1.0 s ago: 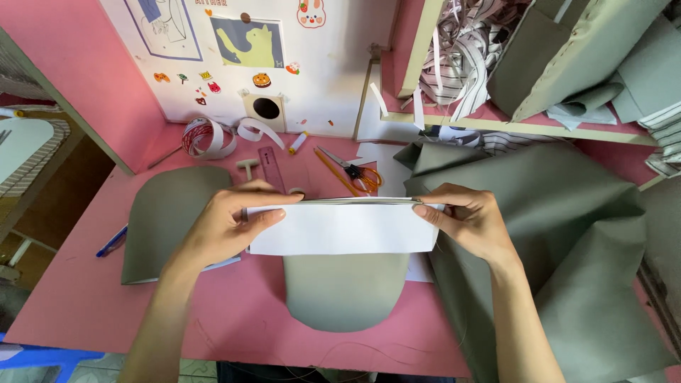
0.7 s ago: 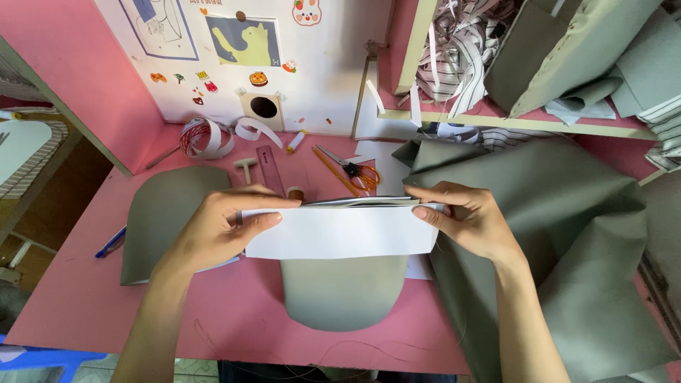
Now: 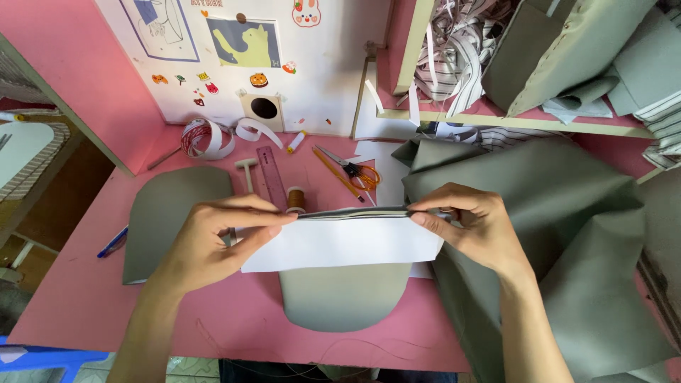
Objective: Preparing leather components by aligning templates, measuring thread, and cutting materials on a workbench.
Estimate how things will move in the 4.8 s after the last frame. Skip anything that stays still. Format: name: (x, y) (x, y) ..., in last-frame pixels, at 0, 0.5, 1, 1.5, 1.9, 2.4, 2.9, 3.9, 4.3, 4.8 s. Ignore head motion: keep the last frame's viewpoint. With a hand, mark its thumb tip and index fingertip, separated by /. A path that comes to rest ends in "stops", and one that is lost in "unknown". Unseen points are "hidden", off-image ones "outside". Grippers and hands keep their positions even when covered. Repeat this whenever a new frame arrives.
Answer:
gray-green leather piece with white paper template: (343, 262) (341, 261) (345, 254) (347, 252) (346, 253) (329, 237) (346, 260) stops
left hand: (275, 226)/(292, 221) (275, 225)/(292, 218) (282, 219)/(283, 203) (280, 214)/(286, 206) (273, 220)/(280, 211) (266, 211)/(261, 192) (284, 216)/(278, 189) (291, 214)/(283, 186) (295, 218)/(289, 187) (288, 212)/(302, 206)
right hand: (416, 217)/(410, 208) (415, 216)/(412, 207) (417, 201)/(417, 195) (419, 200)/(418, 201) (422, 196)/(420, 202) (427, 203)/(427, 208) (410, 205)/(409, 199) (407, 199)/(402, 196) (408, 200)/(404, 197) (402, 204)/(393, 202)

